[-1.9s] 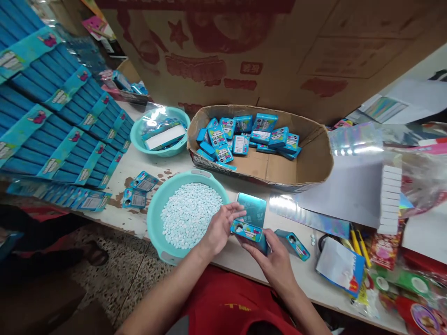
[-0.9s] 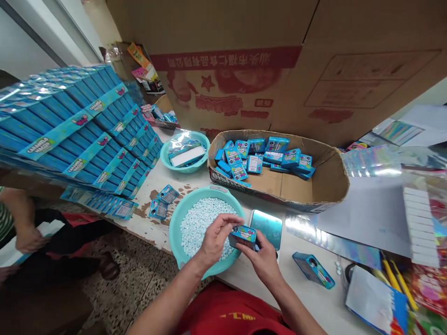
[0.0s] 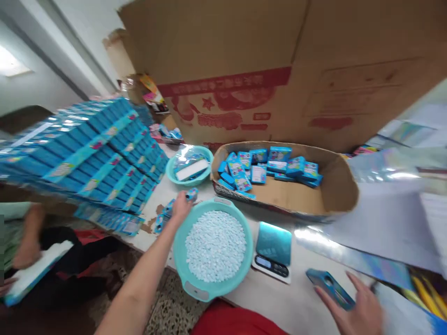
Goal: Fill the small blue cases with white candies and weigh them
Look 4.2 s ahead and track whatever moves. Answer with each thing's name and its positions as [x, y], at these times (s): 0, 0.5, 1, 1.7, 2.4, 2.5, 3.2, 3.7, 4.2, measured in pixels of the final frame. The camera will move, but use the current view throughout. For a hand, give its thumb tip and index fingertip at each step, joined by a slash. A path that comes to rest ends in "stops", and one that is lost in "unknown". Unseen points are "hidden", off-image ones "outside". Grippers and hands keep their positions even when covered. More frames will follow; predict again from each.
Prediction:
small blue candy case: [331, 288] [323, 270] [279, 243] [279, 243] [273, 240] [260, 242] [175, 213] stops
small blue candy case: [258, 174] [258, 174] [258, 174] [258, 174] [258, 174] [258, 174] [256, 173] [257, 177] [311, 257]
left hand: [190, 200]/[187, 195] [220, 227]/[220, 223] [219, 237]/[219, 233] [224, 232]/[225, 229] [234, 236]/[232, 221] [245, 244]/[246, 223] [175, 215]/[172, 210] [213, 238]/[206, 229] [234, 245]/[231, 243]
right hand: [315, 282]/[339, 265] [315, 268]/[322, 261] [299, 250]/[304, 237] [310, 263]/[314, 251] [279, 247]/[282, 240] [264, 247]/[264, 236] [244, 184]/[249, 179] [251, 185]/[257, 178] [299, 258]/[305, 251]

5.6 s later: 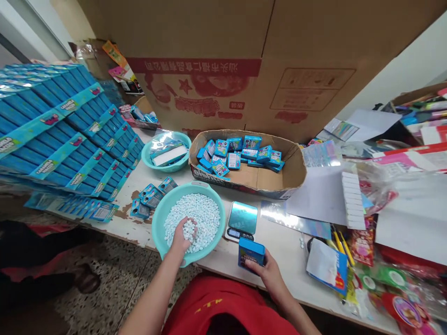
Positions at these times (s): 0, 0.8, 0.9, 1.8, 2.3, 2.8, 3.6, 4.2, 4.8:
small blue candy case: [251, 254] [289, 242] stops
small digital scale: [242, 221] [242, 221] [242, 221] [249, 220] [255, 215] [234, 213] [236, 211] [242, 221] [246, 218]
left hand: [189, 218]/[190, 220] [196, 222]/[195, 214] [198, 220]/[196, 212] unknown
right hand: [247, 258]/[250, 247] [281, 249]/[296, 252] [276, 251]/[285, 252] [261, 220]/[259, 220] [260, 232]/[264, 217] [243, 235]/[247, 219] [256, 215]/[249, 212] [261, 226]/[256, 226] [257, 222]/[253, 218]

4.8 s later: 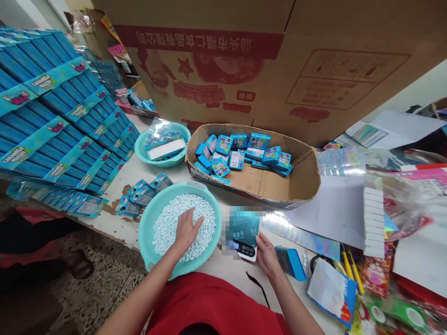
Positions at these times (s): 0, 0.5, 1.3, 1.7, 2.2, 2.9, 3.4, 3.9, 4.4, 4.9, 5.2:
small blue candy case: [291, 262] [299, 265] [299, 256] [239, 238] [184, 234] [194, 229] [194, 228] [191, 228] [188, 231] [201, 224] [200, 224]
handful of white candies: hidden hidden [181, 226] [177, 224] [173, 222] [173, 221] [177, 220] [177, 222] hidden hidden hidden
left hand: [203, 217]/[198, 208] [205, 227]/[204, 226] [182, 214]/[188, 215] [177, 212]/[181, 214] [173, 209]/[174, 214] [169, 204]/[171, 209] [176, 202]/[177, 208] [175, 202]/[175, 204] [164, 203]/[168, 201] [203, 221]/[203, 219] [191, 224]/[189, 227]
right hand: [256, 236]/[252, 229] [273, 250]/[272, 239] [293, 258]/[292, 246] [233, 248]/[231, 234] [182, 230]/[189, 215] [186, 238]/[187, 223] [186, 235]/[188, 222] [185, 237]/[186, 223] [184, 239]/[187, 223] [195, 227]/[197, 214] [194, 230]/[197, 215]

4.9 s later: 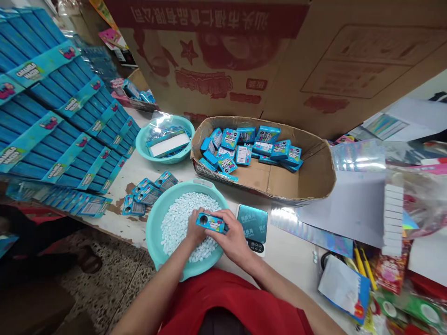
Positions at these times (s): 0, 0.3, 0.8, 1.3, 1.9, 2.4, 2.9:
small blue candy case: [211, 222] [210, 222] [196, 230] [198, 230] [198, 224] [194, 238] [198, 232]
handful of white candies: hidden hidden [181, 221] [183, 221] [184, 218] [184, 228] [191, 227]
left hand: [211, 217]/[210, 215] [199, 221]/[198, 224] [174, 205]/[177, 208] [181, 204]/[177, 206] [177, 200]/[182, 207] [181, 204]/[184, 210] [186, 204]/[187, 211]
right hand: [207, 228]/[209, 214] [206, 229]/[208, 215] [194, 237]/[193, 223] [195, 234]/[194, 220] [192, 235]/[195, 220] [190, 241]/[190, 226] [192, 240]/[194, 223]

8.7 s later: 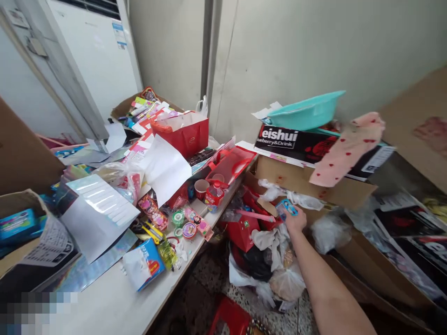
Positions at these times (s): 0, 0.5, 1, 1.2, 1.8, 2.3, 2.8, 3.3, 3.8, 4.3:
small blue candy case: [287, 208] [240, 245] [145, 317] outside outside hidden outside outside stops

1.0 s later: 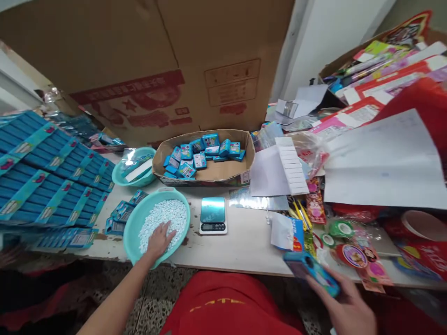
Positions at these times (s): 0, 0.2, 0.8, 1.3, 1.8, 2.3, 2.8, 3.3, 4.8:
small blue candy case: [291, 271] [248, 245] [190, 228] [166, 227] [207, 207] stops
small blue candy case: hidden hidden [159, 171] [159, 171] [161, 168] [162, 165] [164, 239] [178, 242] [156, 225]
left hand: [173, 231]/[170, 222] [175, 227]/[174, 222] [154, 215]/[157, 217] [130, 206]/[135, 212] [162, 177]/[167, 173] [158, 174]/[161, 166] [159, 230]/[156, 220] [174, 222]/[171, 223] [133, 205]/[140, 208]

